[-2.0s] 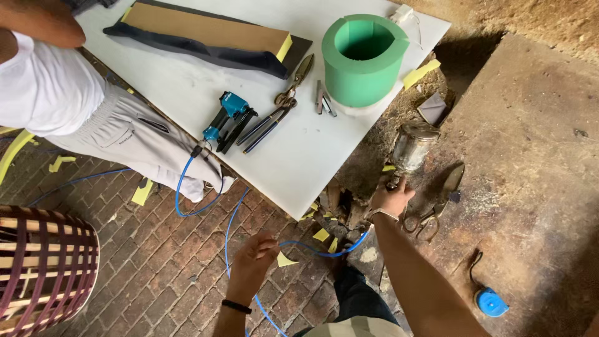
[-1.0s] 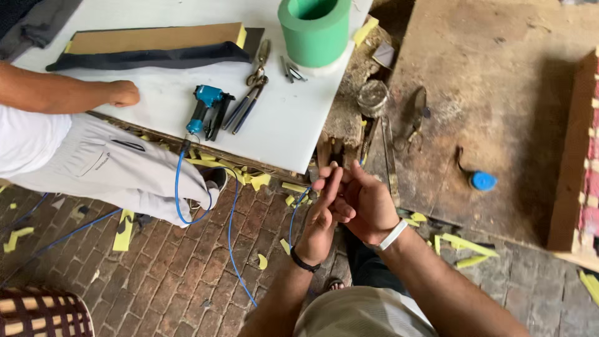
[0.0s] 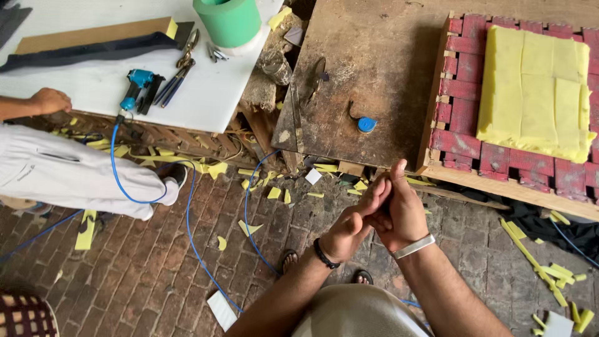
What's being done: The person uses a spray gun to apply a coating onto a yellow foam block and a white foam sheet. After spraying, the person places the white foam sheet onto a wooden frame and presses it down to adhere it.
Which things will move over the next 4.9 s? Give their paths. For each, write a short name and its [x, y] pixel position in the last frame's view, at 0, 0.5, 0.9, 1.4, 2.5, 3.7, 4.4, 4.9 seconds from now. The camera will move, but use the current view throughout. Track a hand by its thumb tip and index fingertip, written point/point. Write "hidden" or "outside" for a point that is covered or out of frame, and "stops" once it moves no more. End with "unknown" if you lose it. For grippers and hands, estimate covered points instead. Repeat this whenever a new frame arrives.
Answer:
left hand: [351, 218]/[378, 193] [404, 240]/[415, 203] [405, 244]/[405, 205] [414, 303]/[406, 241] outside outside outside [573, 206]/[564, 207]
right hand: [404, 158]/[379, 186] [420, 169]/[406, 201] [411, 182]/[405, 204] [410, 218]/[402, 248] outside outside outside outside

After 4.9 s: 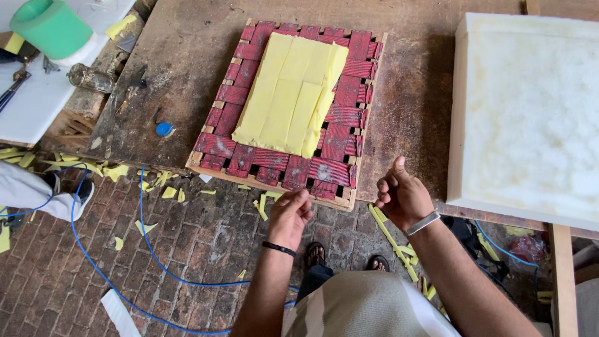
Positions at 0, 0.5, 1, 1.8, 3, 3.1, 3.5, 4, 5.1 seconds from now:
large white foam sheet: [533, 117] [533, 117] [533, 117] [533, 117] [533, 117] [533, 117] [533, 117] [578, 110] [484, 10]
left hand: [304, 194]/[303, 196] [259, 201]/[280, 196] [255, 190]/[281, 185] [283, 198]/[301, 192] [436, 242]/[419, 236] [451, 235]/[430, 232] [461, 232]/[456, 237] [453, 229]/[449, 235] outside
right hand: [402, 156]/[397, 182] [401, 162]/[391, 175] [411, 174]/[399, 185] [406, 173]/[390, 185] [496, 206]/[486, 213] [518, 212]/[508, 215] [563, 238]/[553, 232] outside [505, 155]/[500, 149]

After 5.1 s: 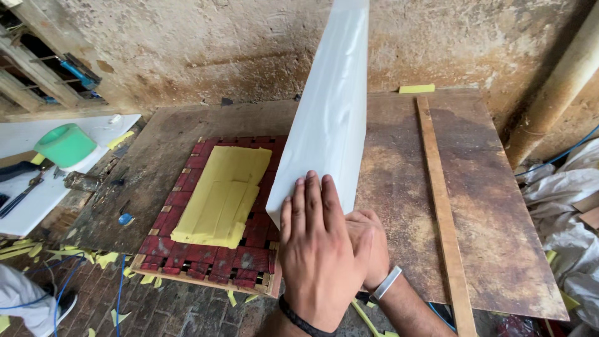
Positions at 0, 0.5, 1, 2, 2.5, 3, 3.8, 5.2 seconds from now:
large white foam sheet: [328, 117] [309, 166] [297, 164] [273, 181] [270, 182] [270, 183] [271, 187] [251, 189]
left hand: [365, 225]/[321, 176] [285, 269]/[278, 249] [144, 315]/[125, 308] [134, 230]/[137, 226] [136, 232]/[140, 228] [141, 233]/[144, 228] [147, 233]/[150, 229] [183, 230]/[172, 208]
right hand: [322, 239]/[324, 233] [372, 213]/[365, 220] [378, 185]/[367, 194] [306, 148]/[309, 158] [304, 148]/[308, 157] [304, 146]/[309, 156] [308, 156]/[315, 165] [302, 158]/[308, 172]

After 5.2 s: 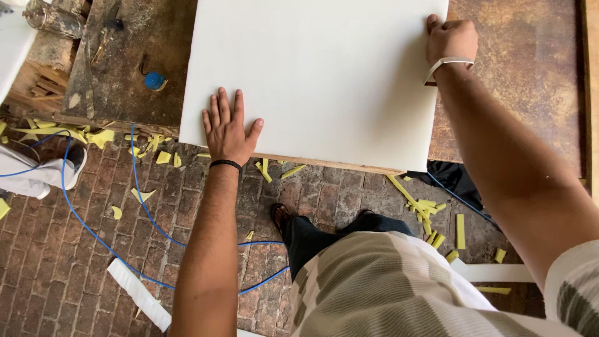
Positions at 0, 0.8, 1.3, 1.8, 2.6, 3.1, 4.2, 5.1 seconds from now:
large white foam sheet: [314, 70] [320, 62] [320, 54] [323, 45] [313, 55] [336, 65] [313, 37] [291, 10]
left hand: [260, 120]/[237, 91] [365, 148]/[356, 105] [381, 161]/[392, 117] [394, 171]/[414, 124] [394, 172]/[389, 126] [319, 143]/[309, 112] [239, 116]/[212, 89] [253, 54]/[236, 32]
right hand: [431, 16]/[431, 39] [432, 20]/[441, 34] [416, 94]/[421, 112] [414, 127]/[415, 142] [368, 143]/[376, 111] [317, 151]/[321, 116] [330, 53]/[363, 19] outside

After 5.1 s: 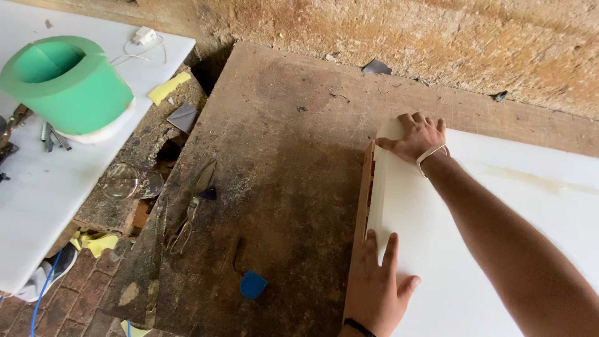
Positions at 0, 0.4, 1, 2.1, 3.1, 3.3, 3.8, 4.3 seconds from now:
large white foam sheet: [487, 243] [478, 239] [481, 243] [512, 304] [543, 327] [528, 323] [522, 321] [577, 297]
left hand: [420, 280]/[391, 233] [418, 281]/[388, 235] [412, 274]/[385, 234] [406, 268]/[392, 236] outside outside/[386, 329] [468, 305]/[434, 255] outside
right hand: [379, 141]/[400, 117] [382, 145]/[396, 124] [374, 141]/[396, 118] [388, 218]/[397, 189] outside outside outside outside

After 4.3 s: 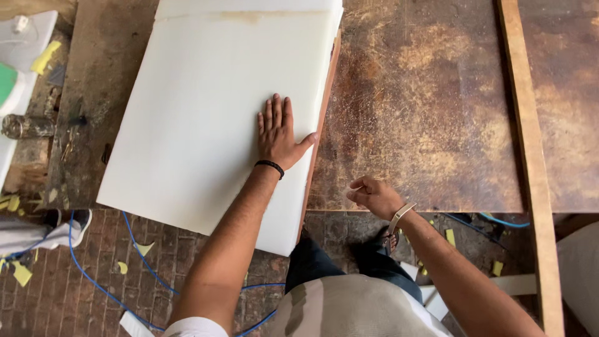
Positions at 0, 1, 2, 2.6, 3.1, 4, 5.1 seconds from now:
large white foam sheet: [229, 117] [227, 119] [220, 117] [227, 99] [232, 107] [220, 143] [222, 156]
left hand: [317, 136]/[285, 97] [294, 47]/[282, 23] [310, 74]/[301, 48] [315, 116]/[308, 88] [306, 135]/[294, 117] [315, 183]/[302, 157] [319, 170]/[311, 136]
right hand: [350, 196]/[355, 189] [309, 85]/[317, 105] [331, 68]/[338, 68] [274, 109]/[270, 87] [260, 125]/[254, 96] [258, 174]/[253, 137] [268, 147]/[282, 111]

